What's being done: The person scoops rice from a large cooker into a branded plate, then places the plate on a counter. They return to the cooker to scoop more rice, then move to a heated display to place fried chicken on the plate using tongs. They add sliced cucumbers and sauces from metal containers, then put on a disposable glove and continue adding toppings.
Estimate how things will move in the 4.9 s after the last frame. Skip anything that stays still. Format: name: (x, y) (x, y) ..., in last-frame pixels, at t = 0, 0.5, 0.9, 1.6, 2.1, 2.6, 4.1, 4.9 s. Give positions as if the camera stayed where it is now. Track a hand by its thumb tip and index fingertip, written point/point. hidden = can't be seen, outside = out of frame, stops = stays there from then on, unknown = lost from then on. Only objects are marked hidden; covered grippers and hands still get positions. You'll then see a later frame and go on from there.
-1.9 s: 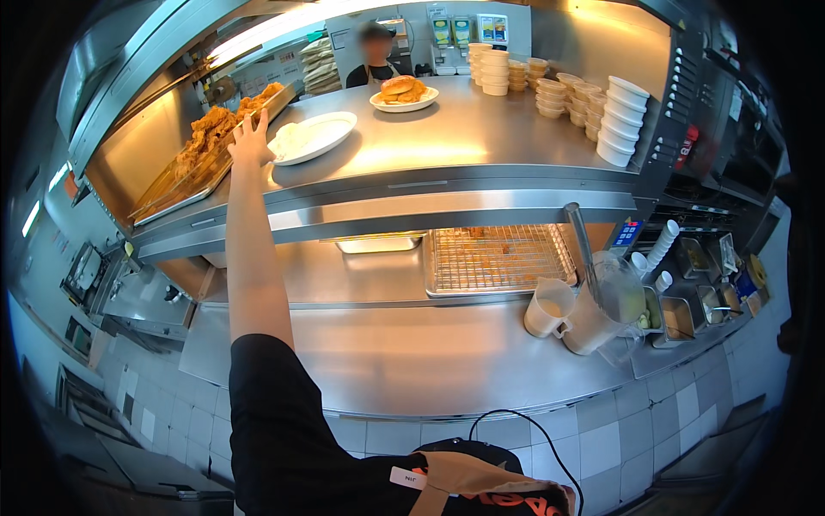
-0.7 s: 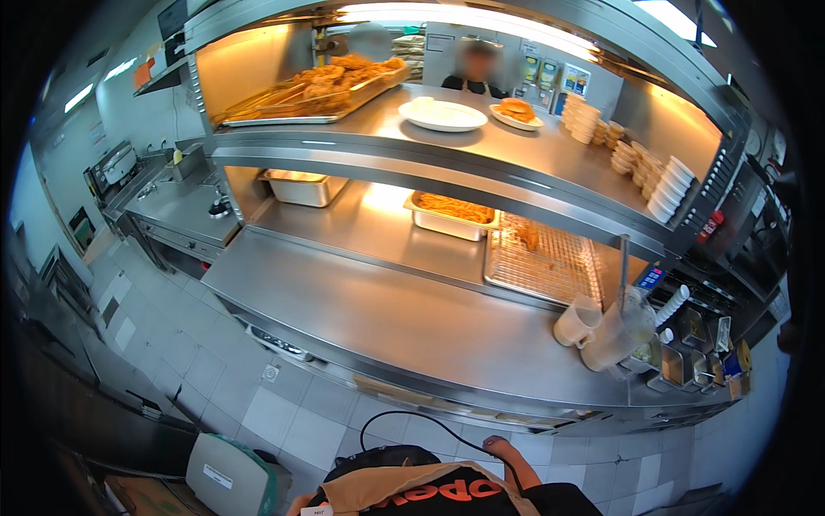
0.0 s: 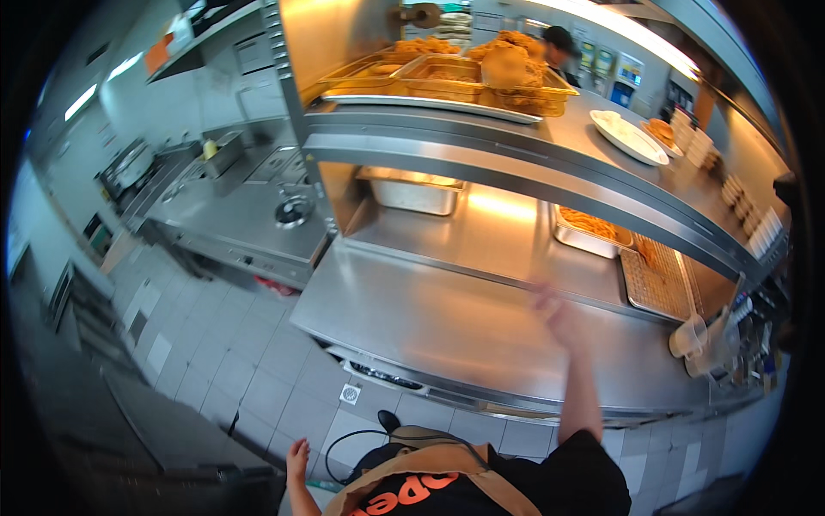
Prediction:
white Popeyes plate: (629, 138) (632, 150) (551, 201) (168, 249) (120, 254) (169, 219) (186, 198) (186, 198)
left hand: (307, 445)/(309, 443) (287, 429)/(288, 431) (237, 363)/(240, 365) (144, 257)/(159, 254) (111, 271)/(111, 272) (153, 222)/(160, 224) (164, 199)/(166, 199) (159, 193)/(164, 190)
right hand: (540, 311)/(533, 297) (632, 177)/(633, 164) (559, 284)/(552, 260) (191, 254)/(181, 252) (145, 227)/(145, 227) (184, 215)/(189, 212) (171, 206)/(176, 204) (167, 213)/(173, 210)

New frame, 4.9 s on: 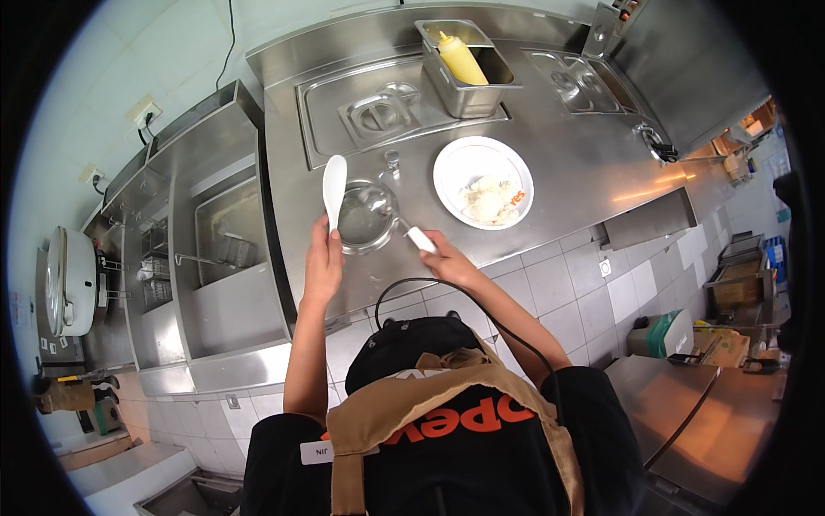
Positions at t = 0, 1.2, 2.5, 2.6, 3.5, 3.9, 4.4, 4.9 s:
white plastic rice paddle: (334, 191) (474, 183) (486, 187) (487, 185) (478, 218) (480, 202) (446, 184) (474, 193)
metal scoop with white handle: (401, 221) (502, 195) (509, 198) (511, 197) (540, 200) (542, 197) (547, 201) (513, 203)
left hand: (337, 234)/(331, 219) (479, 206)/(476, 191) (487, 215)/(481, 195) (483, 211)/(482, 185) (454, 225)/(452, 220) (464, 213)/(462, 210) (439, 212)/(433, 191) (475, 227)/(472, 193)
right hand: (423, 254)/(422, 237) (502, 230)/(502, 221) (510, 227)/(503, 222) (513, 223)/(503, 220) (550, 219)/(540, 220) (550, 215)/(540, 218) (549, 225)/(545, 222) (512, 240)/(513, 232)

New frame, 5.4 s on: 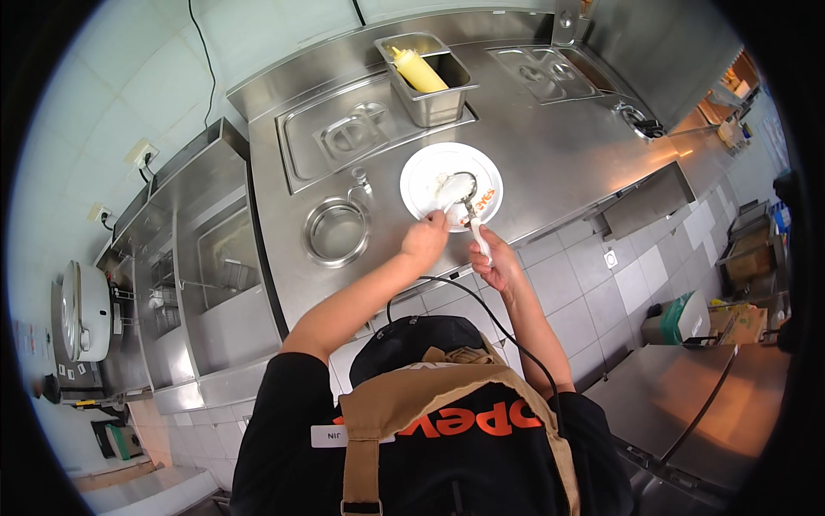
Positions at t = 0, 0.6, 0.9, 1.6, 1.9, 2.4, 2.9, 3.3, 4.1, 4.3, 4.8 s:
white Popeyes plate: (451, 187) (451, 187) (451, 187) (451, 187) (451, 187) (452, 186) (452, 187) (449, 192) (247, 398) (217, 437) (163, 445)
white plastic rice paddle: (452, 192) (411, 180) (425, 189) (451, 180) (449, 180) (415, 179) (405, 163) (399, 174) (205, 422) (195, 464) (158, 474)
metal scoop with white handle: (469, 209) (496, 186) (480, 181) (474, 202) (475, 200) (485, 183) (487, 181) (478, 145) (242, 325) (192, 378) (157, 432)
left hand: (432, 228)/(452, 199) (404, 201)/(401, 187) (423, 211)/(416, 199) (441, 199)/(442, 185) (434, 193)/(434, 181) (414, 205)/(404, 199) (408, 196)/(396, 194) (409, 208)/(399, 201) (227, 429)/(223, 420) (213, 465)/(211, 457) (164, 472)/(167, 467)
right hand: (485, 226)/(474, 230) (507, 208)/(502, 204) (491, 207)/(497, 193) (488, 221)/(477, 223) (485, 228)/(485, 218) (502, 216)/(503, 194) (506, 209)/(509, 191) (492, 184)/(492, 173) (268, 372)/(268, 359) (221, 409)/(221, 398) (132, 421)/(132, 416)

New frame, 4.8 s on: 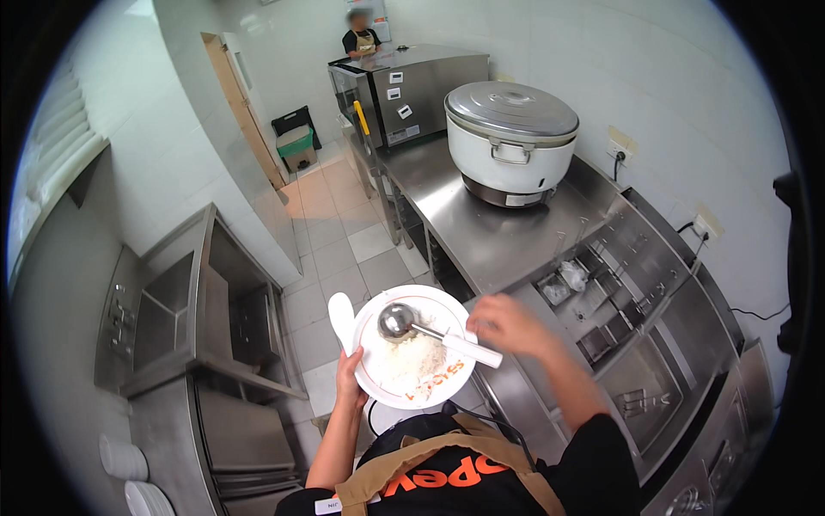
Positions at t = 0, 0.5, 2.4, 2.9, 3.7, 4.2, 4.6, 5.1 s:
white Popeyes plate: (412, 346) (349, 239) (394, 168) (368, 153) (359, 147) (390, 127) (413, 105) (462, 89)
white plastic rice paddle: (343, 321) (300, 223) (356, 157) (334, 146) (325, 143) (357, 115) (389, 82) (451, 55)
metal scoop with white handle: (432, 334) (363, 231) (404, 163) (378, 148) (368, 143) (401, 122) (423, 91) (470, 100)
round metal rice cooker lid: (512, 111) (505, 108) (509, 64) (507, 13) (414, 56) (373, 52) stops
left hand: (361, 348)/(362, 337) (310, 238)/(314, 237) (365, 165)/(365, 170) (342, 152)/(343, 157) (333, 149)/(334, 153) (362, 122)/(366, 126) (390, 94)/(397, 94) (451, 73)/(452, 72)
right hand: (475, 323)/(477, 317) (516, 133)/(517, 130) (583, 56)/(572, 42) (580, 18)/(589, 23) (468, 69)/(472, 74) (449, 66)/(456, 72) (436, 102)/(442, 92) (470, 112)/(483, 109)

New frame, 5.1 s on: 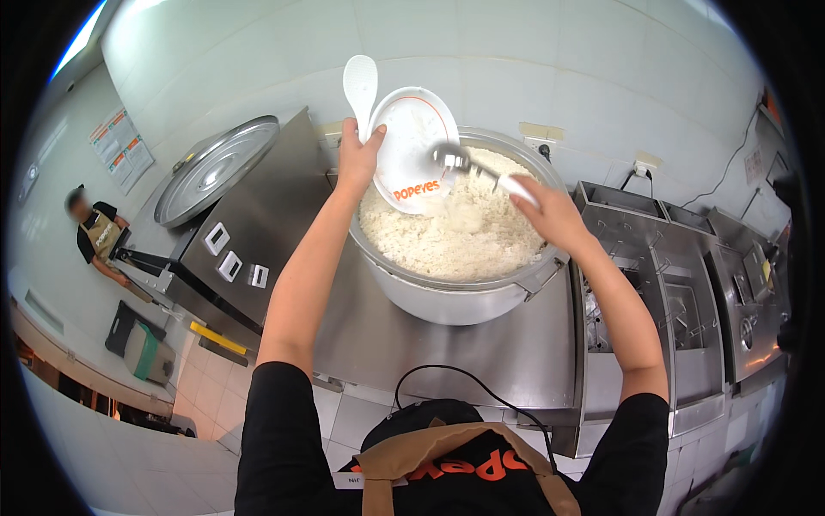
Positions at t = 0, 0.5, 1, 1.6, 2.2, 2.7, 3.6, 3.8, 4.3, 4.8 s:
white Popeyes plate: (414, 150) (432, 128) (444, 130) (429, 122) (423, 123) (417, 115) (412, 120) (418, 118) (422, 124) (390, 110)
white plastic rice paddle: (361, 93) (367, 70) (401, 56) (363, 56) (357, 66) (349, 63) (328, 70) (333, 67) (357, 68) (306, 82)
metal scoop with white handle: (480, 170) (454, 147) (496, 119) (503, 135) (488, 178) (480, 170) (446, 141) (448, 98) (454, 125) (438, 157)
left hand: (384, 129)/(370, 126) (390, 89)/(382, 94) (411, 99)/(399, 86) (395, 86)/(385, 83) (391, 100)/(379, 94) (382, 97)/(369, 91) (359, 91)/(355, 86) (365, 88)/(363, 89) (384, 97)/(375, 97) (345, 101)/(338, 102)
right hand: (514, 197)/(514, 178) (497, 184)/(494, 162) (539, 156)/(534, 132) (536, 171)/(534, 150) (530, 197)/(525, 176) (521, 184)/(516, 166) (503, 144)/(501, 150) (494, 120)/(494, 112) (507, 151)/(501, 131) (488, 164)/(477, 142)

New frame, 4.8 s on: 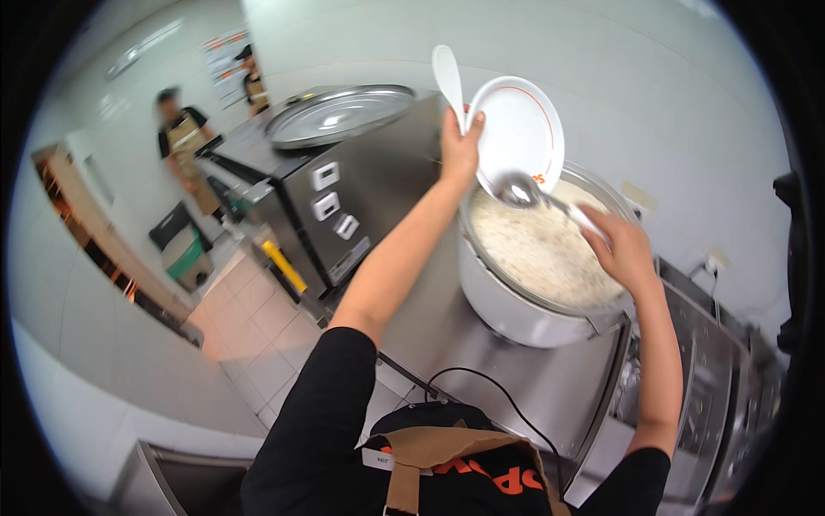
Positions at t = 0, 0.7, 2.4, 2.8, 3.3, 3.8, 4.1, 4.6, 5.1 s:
white Popeyes plate: (516, 138) (415, 326) stops
white plastic rice paddle: (449, 81) (353, 310) (363, 275) (387, 233) (539, 188) (577, 198) (583, 203) (569, 198) (559, 196)
metal scoop with white handle: (548, 201) (612, 255) (581, 260) (577, 266) (578, 255) (587, 232) (591, 230) (577, 234) (599, 227)
left hand: (480, 114)/(472, 112) (374, 319)/(367, 316) (364, 302)/(364, 297) (379, 262)/(371, 245) (509, 197)/(523, 188) (561, 214)/(573, 212) (561, 215)/(572, 211) (553, 202)/(564, 200) (543, 204)/(556, 201)
right hand: (589, 226)/(586, 202) (639, 272)/(642, 259) (588, 269)/(603, 286) (581, 272)/(591, 290) (594, 256)/(589, 276) (581, 250)/(583, 256) (585, 252)/(588, 257) (575, 259)/(575, 264) (598, 242)/(596, 245)

